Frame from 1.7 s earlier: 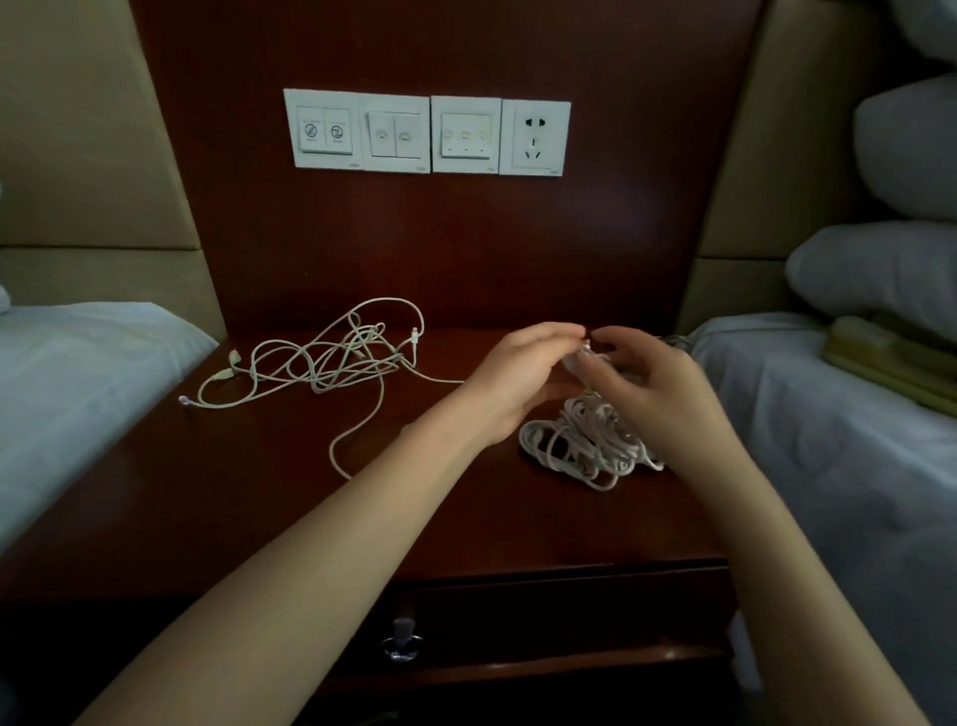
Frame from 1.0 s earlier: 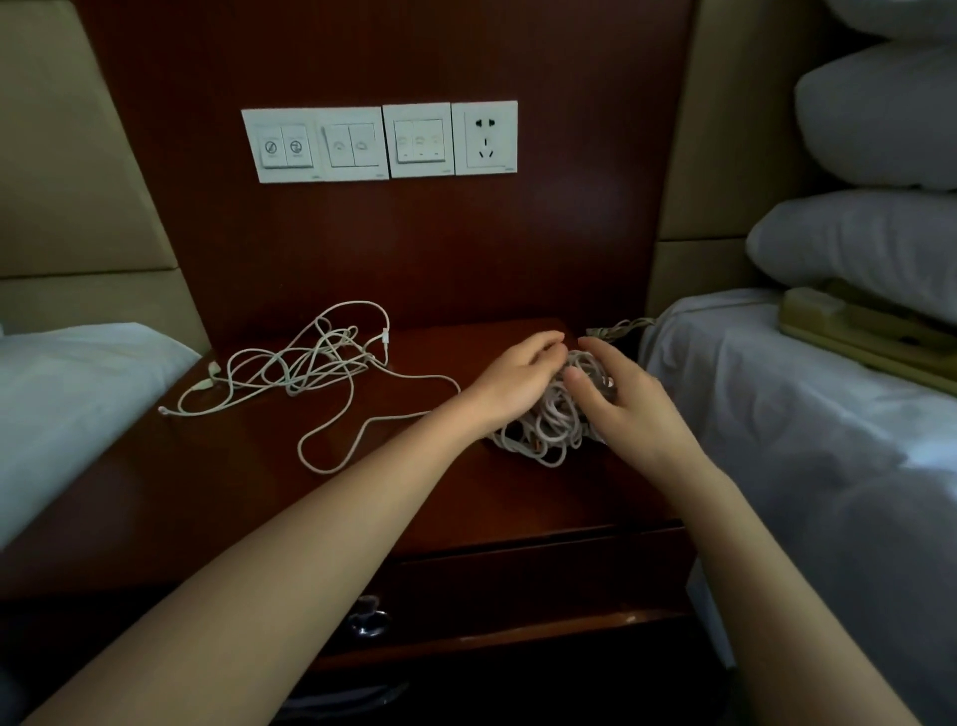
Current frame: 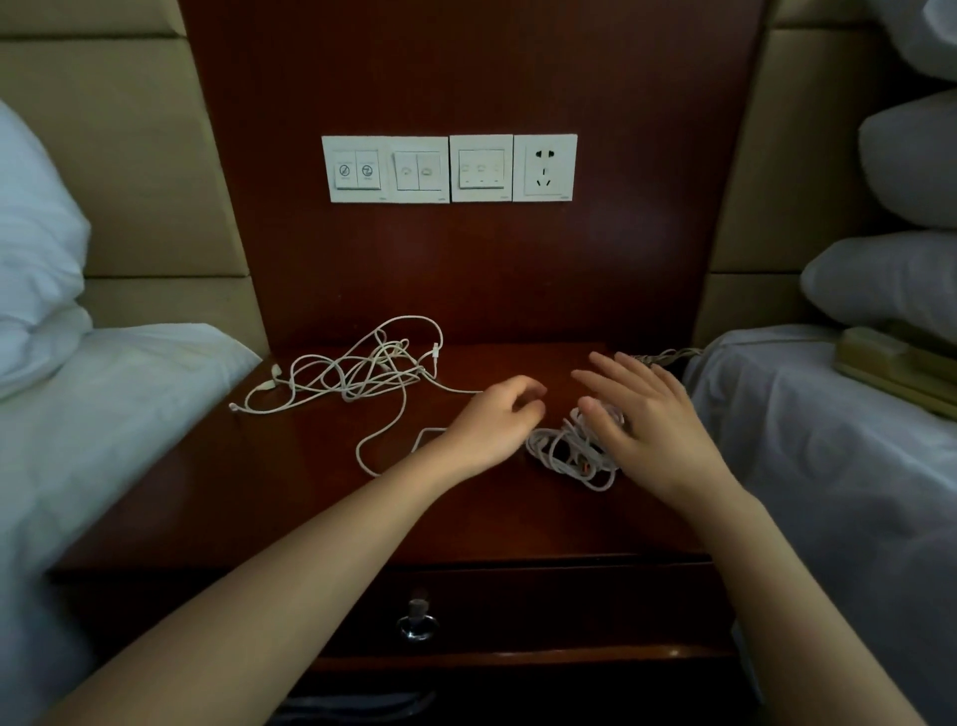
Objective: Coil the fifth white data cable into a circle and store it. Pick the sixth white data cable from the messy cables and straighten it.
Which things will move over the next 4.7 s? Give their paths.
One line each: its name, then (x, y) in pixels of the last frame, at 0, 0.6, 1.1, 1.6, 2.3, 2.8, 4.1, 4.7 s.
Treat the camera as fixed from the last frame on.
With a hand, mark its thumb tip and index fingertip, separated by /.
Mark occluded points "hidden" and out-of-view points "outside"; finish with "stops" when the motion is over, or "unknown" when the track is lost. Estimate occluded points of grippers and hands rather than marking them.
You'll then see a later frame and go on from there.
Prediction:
long white data cable: (402, 407) (398, 389) (388, 367) (423, 386) (456, 402) (454, 387) (442, 377) (442, 363)
left hand: (540, 400)/(548, 386) (395, 367)/(391, 342) (381, 300)/(393, 301) (416, 355)/(431, 368) (472, 372)/(461, 406) (432, 362)/(443, 360) (423, 333)/(427, 334) (410, 341)/(407, 344)
right hand: (578, 397)/(568, 363) (441, 389)/(426, 375) (454, 349)/(460, 305) (486, 324)/(454, 338) (499, 322)/(479, 332) (491, 336)/(488, 310) (457, 330)/(425, 338) (466, 320)/(444, 327)

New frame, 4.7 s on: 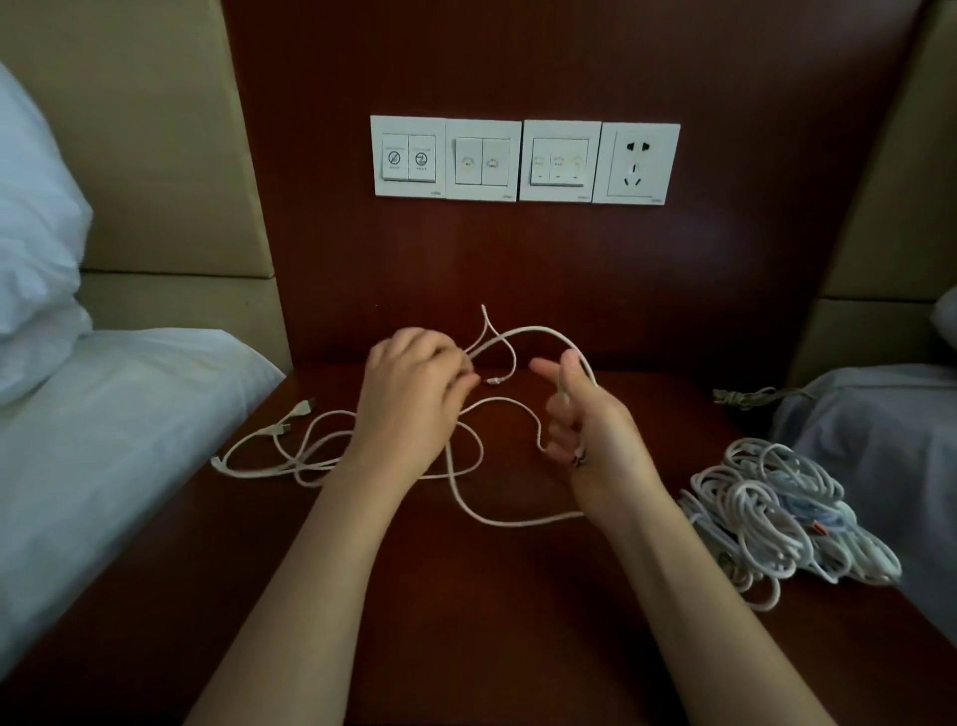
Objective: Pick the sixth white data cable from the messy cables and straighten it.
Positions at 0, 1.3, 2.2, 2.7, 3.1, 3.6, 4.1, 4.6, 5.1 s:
long white data cable: (520, 407) (561, 418) (579, 454) (568, 439) (556, 468) (550, 459) (525, 461) (520, 448) (522, 450)
left hand: (479, 375)/(473, 378) (511, 392)/(516, 419) (544, 471)/(555, 474) (581, 464)/(579, 471) (524, 474)/(498, 453) (568, 495)/(550, 401) (515, 401)/(513, 410) (529, 393)/(546, 394) (532, 399)/(534, 397)
right hand: (559, 355)/(527, 361) (593, 352)/(551, 340) (621, 379)/(612, 359) (547, 392)/(520, 380) (566, 355)/(557, 387) (528, 381)/(503, 401) (520, 389)/(476, 411) (531, 373)/(468, 402) (495, 413)/(457, 405)

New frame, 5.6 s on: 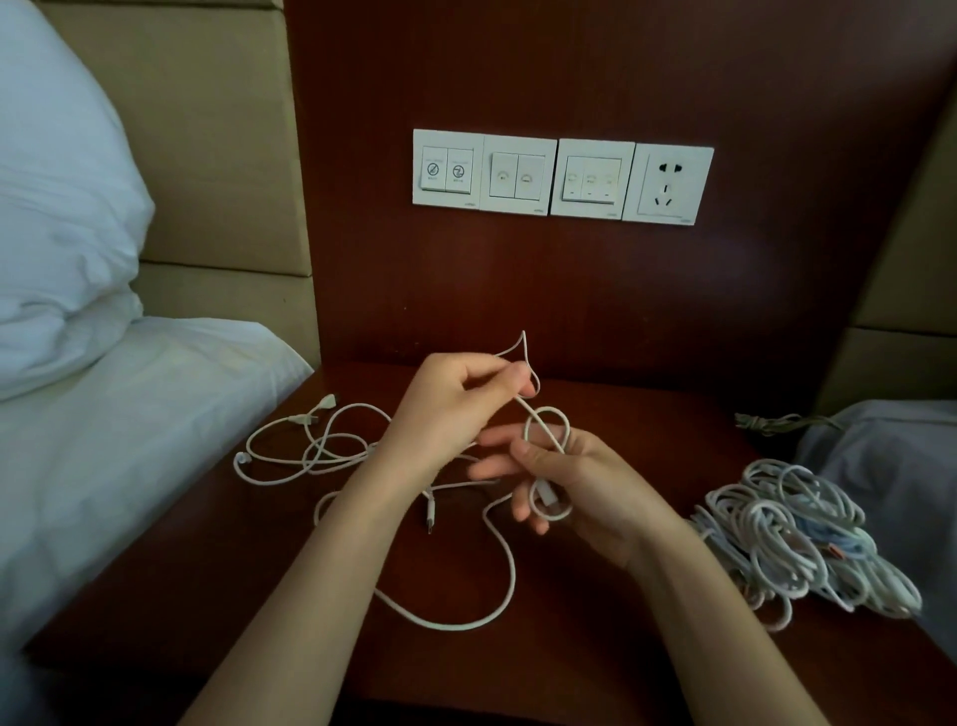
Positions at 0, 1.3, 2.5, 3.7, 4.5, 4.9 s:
long white data cable: (546, 460) (619, 434) (552, 482) (564, 439) (622, 438) (562, 461)
left hand: (533, 364)/(542, 390) (554, 449)/(591, 419) (579, 473)/(551, 469) (502, 414)/(531, 390) (518, 458)/(555, 471) (564, 463)/(535, 452)
right hand: (501, 448)/(473, 457) (661, 395)/(635, 390) (547, 394)/(509, 458) (553, 393)/(504, 403) (642, 387)/(614, 374) (561, 386)/(510, 428)

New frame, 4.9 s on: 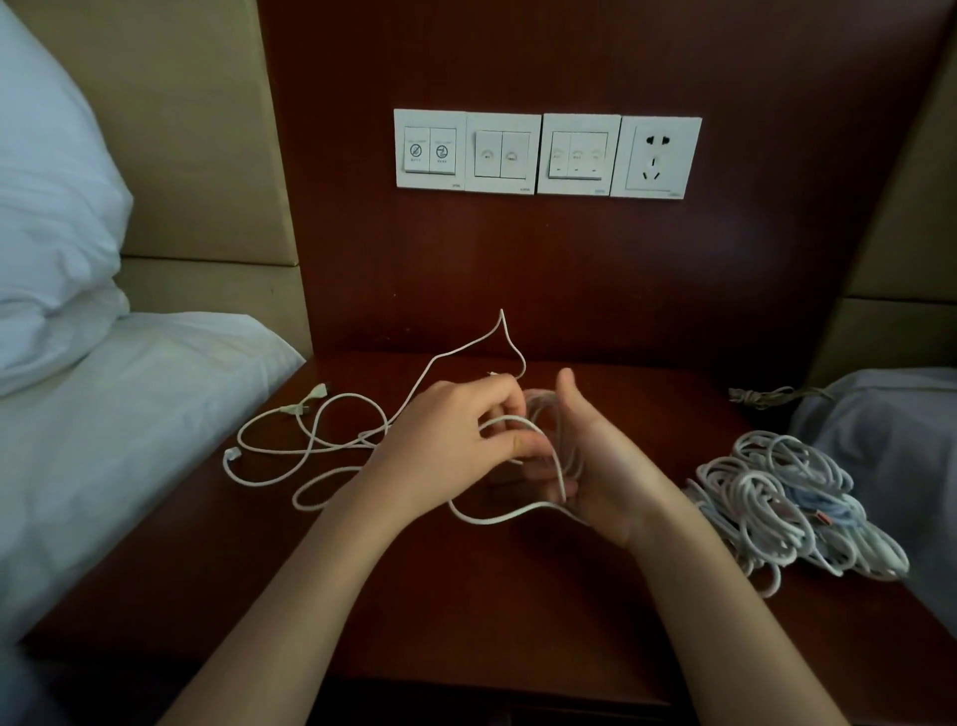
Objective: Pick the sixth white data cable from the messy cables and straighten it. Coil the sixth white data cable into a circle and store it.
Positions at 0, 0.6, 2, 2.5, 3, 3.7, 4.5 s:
long white data cable: (550, 440) (539, 428) (578, 435) (591, 420) (621, 400) (649, 413) (615, 435)
left hand: (552, 442)/(524, 433) (521, 428)/(512, 419) (558, 357)/(560, 317) (534, 383)/(557, 366) (551, 400)/(562, 438) (581, 456)/(629, 387) (621, 487)/(641, 439)
right hand: (548, 365)/(499, 410) (511, 416)/(493, 430) (573, 385)/(529, 414) (597, 369)/(541, 385) (653, 352)/(593, 349) (653, 362)/(640, 370) (606, 384)/(593, 380)

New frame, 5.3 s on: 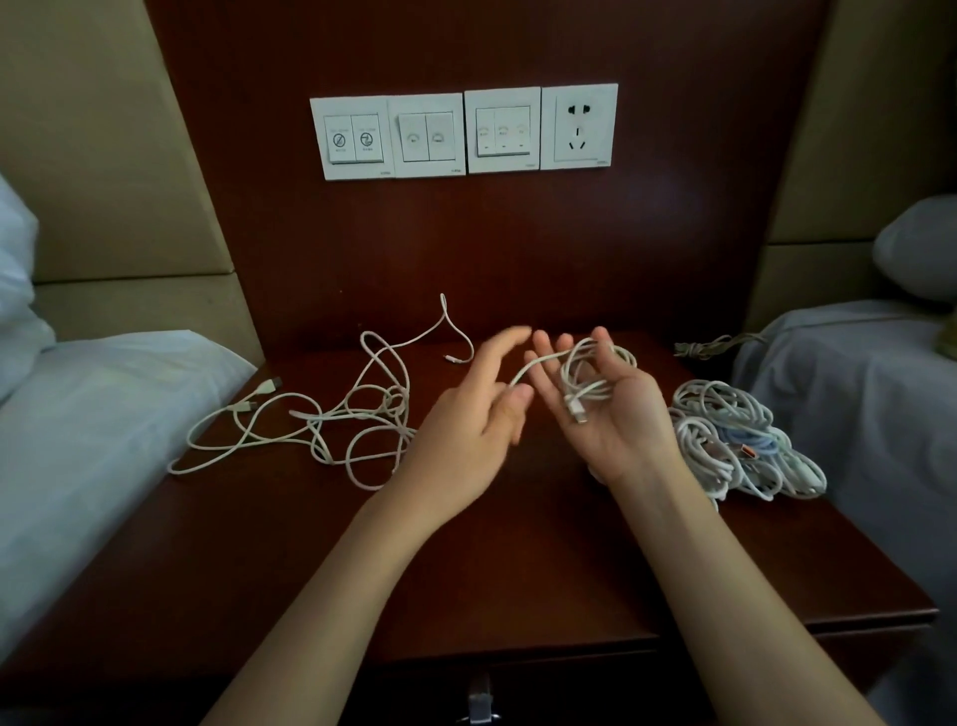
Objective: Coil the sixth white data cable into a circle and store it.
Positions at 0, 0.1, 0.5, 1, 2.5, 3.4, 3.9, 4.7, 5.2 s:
long white data cable: (589, 373) (592, 369) (594, 381) (527, 417) (509, 448) (515, 417) (569, 379) (549, 409) (500, 442)
left hand: (529, 384)/(545, 337) (522, 385)/(545, 355) (524, 401)/(522, 406) (561, 430)/(500, 392) (511, 399)/(509, 447) (478, 395)/(488, 386) (501, 430)/(516, 414) (530, 437)/(546, 437) (529, 436)/(516, 408)
right hand: (587, 337)/(580, 322) (602, 327)/(591, 320) (584, 339)/(576, 336) (517, 345)/(473, 399) (477, 439)/(454, 467) (490, 373)/(466, 402) (584, 331)/(534, 339) (556, 336)/(518, 376) (482, 363)/(459, 442)

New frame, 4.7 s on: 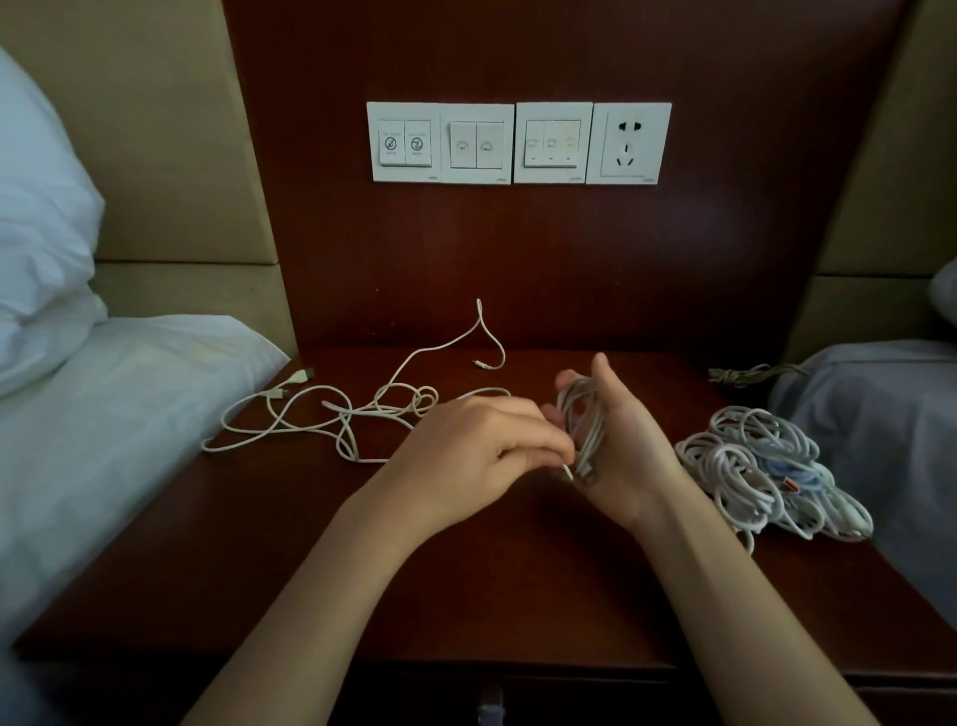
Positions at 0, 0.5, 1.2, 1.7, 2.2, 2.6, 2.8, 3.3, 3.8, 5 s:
long white data cable: (582, 422) (531, 450) (524, 445) (586, 404) (595, 408) (592, 421) (568, 431) (533, 460) (531, 466) (580, 411)
left hand: (561, 448)/(577, 451) (561, 447)/(548, 418) (507, 390)/(518, 405) (482, 410)/(497, 417) (516, 432)/(571, 413) (548, 464)/(561, 467) (565, 469)/(565, 476) (559, 458)/(496, 423) (561, 416)/(524, 417) (531, 403)/(536, 427)
right hand: (593, 349)/(552, 387) (520, 370)/(489, 447) (490, 402)/(481, 447) (594, 344)/(547, 347) (627, 359)/(578, 364) (598, 359)/(567, 368) (564, 362)/(527, 398) (499, 397)/(488, 468) (516, 411)/(463, 482) (564, 354)/(526, 363)

